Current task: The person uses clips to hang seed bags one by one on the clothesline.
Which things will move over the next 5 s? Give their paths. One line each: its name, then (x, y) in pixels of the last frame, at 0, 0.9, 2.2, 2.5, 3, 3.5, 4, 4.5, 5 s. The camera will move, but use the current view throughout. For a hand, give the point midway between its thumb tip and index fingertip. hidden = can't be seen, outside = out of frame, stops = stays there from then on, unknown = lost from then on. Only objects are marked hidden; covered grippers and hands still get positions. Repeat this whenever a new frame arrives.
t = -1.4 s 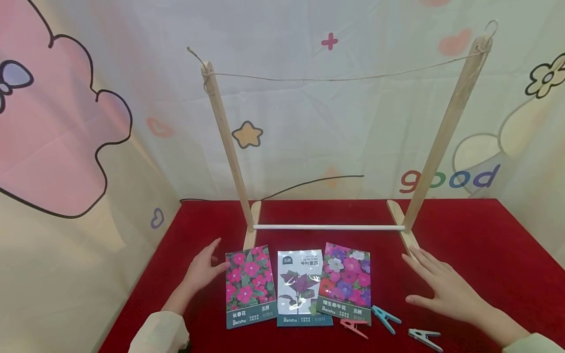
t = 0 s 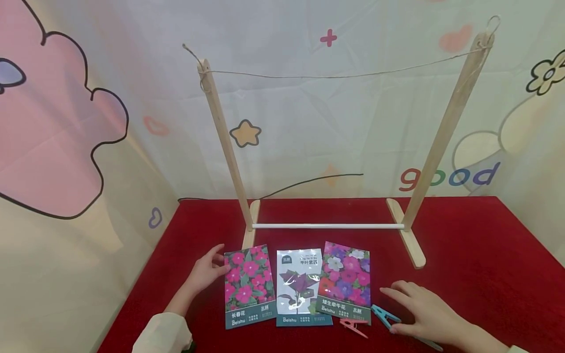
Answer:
pink flower seed packet: (249, 286) (249, 286) (248, 286) (247, 285) (247, 280) (246, 273) (246, 264) (247, 255) (249, 242)
blue clothespin: (383, 317) (383, 317) (380, 311) (380, 306) (379, 295) (378, 283) (373, 269) (372, 260) (373, 239)
left hand: (234, 250) (236, 250) (233, 250) (232, 250) (232, 246) (230, 238) (230, 229) (230, 220) (231, 210)
right hand: (380, 301) (384, 316) (383, 302) (380, 295) (379, 286) (377, 274) (372, 261) (371, 252) (372, 235)

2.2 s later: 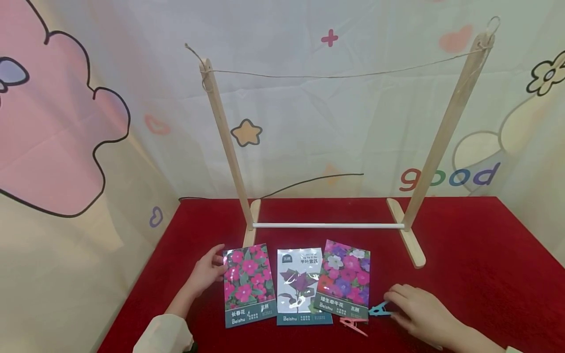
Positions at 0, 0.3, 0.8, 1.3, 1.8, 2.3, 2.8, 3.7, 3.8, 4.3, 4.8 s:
pink flower seed packet: (248, 285) (248, 284) (248, 279) (247, 272) (247, 263) (248, 254) (250, 241) (258, 224) (258, 222) (260, 214) (261, 207)
blue clothespin: (380, 310) (380, 305) (379, 294) (379, 282) (374, 269) (372, 259) (373, 239) (371, 203) (372, 199) (371, 176) (366, 158)
left hand: (233, 249) (233, 249) (233, 245) (231, 237) (231, 228) (231, 219) (232, 209) (236, 193) (236, 192) (238, 184) (239, 176)
right hand: (383, 301) (380, 295) (379, 285) (377, 274) (373, 260) (371, 251) (373, 234) (371, 202) (371, 198) (372, 175) (370, 158)

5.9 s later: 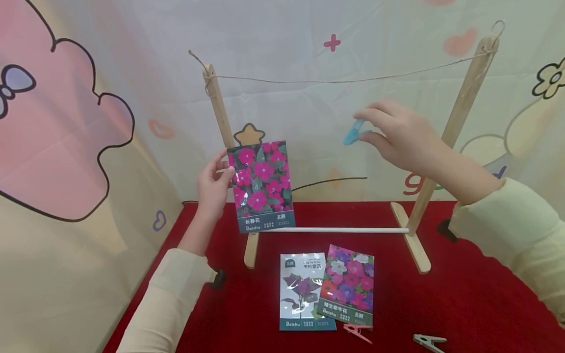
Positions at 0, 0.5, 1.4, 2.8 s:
pink flower seed packet: (261, 187) (260, 179) (262, 163) (266, 146)
blue clothespin: (354, 133) (341, 131) (323, 126) (311, 94)
left hand: (237, 158) (237, 151) (235, 135) (237, 120)
right hand: (355, 132) (342, 131) (323, 126) (313, 97)

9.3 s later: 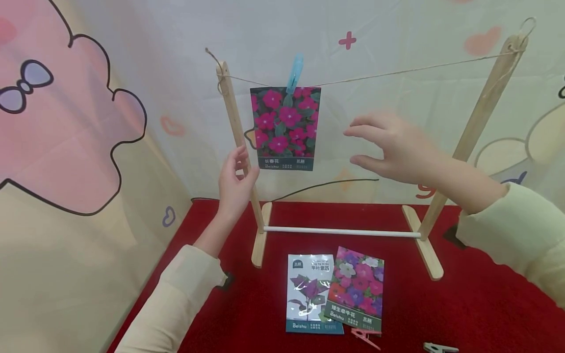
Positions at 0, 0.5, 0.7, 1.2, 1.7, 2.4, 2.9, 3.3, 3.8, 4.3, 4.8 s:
left hand: (257, 158) (254, 168) (253, 173) (255, 189) (264, 207) (272, 222) (276, 229) (280, 235) (289, 247) (293, 252) (293, 251)
right hand: (347, 150) (349, 172) (350, 180) (347, 202) (347, 225) (349, 249) (349, 265) (350, 277) (352, 292) (353, 306) (356, 315)

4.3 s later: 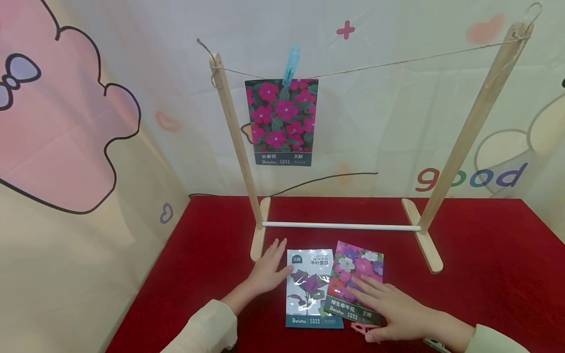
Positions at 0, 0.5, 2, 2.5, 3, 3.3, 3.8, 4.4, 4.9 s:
white seed packet with purple leaves: (310, 288) (310, 288) (311, 288) (310, 288) (311, 286) (310, 284) (310, 283) (307, 281) (302, 278)
pink clothespin: (361, 329) (361, 329) (364, 329) (360, 325) (360, 318) (361, 316) (363, 311) (362, 305) (364, 298)
left hand: (292, 248) (292, 247) (293, 246) (293, 247) (293, 243) (293, 242) (293, 240) (289, 236) (286, 232)
right hand: (353, 302) (356, 310) (367, 322) (362, 314) (360, 305) (360, 302) (362, 298) (362, 292) (362, 285)

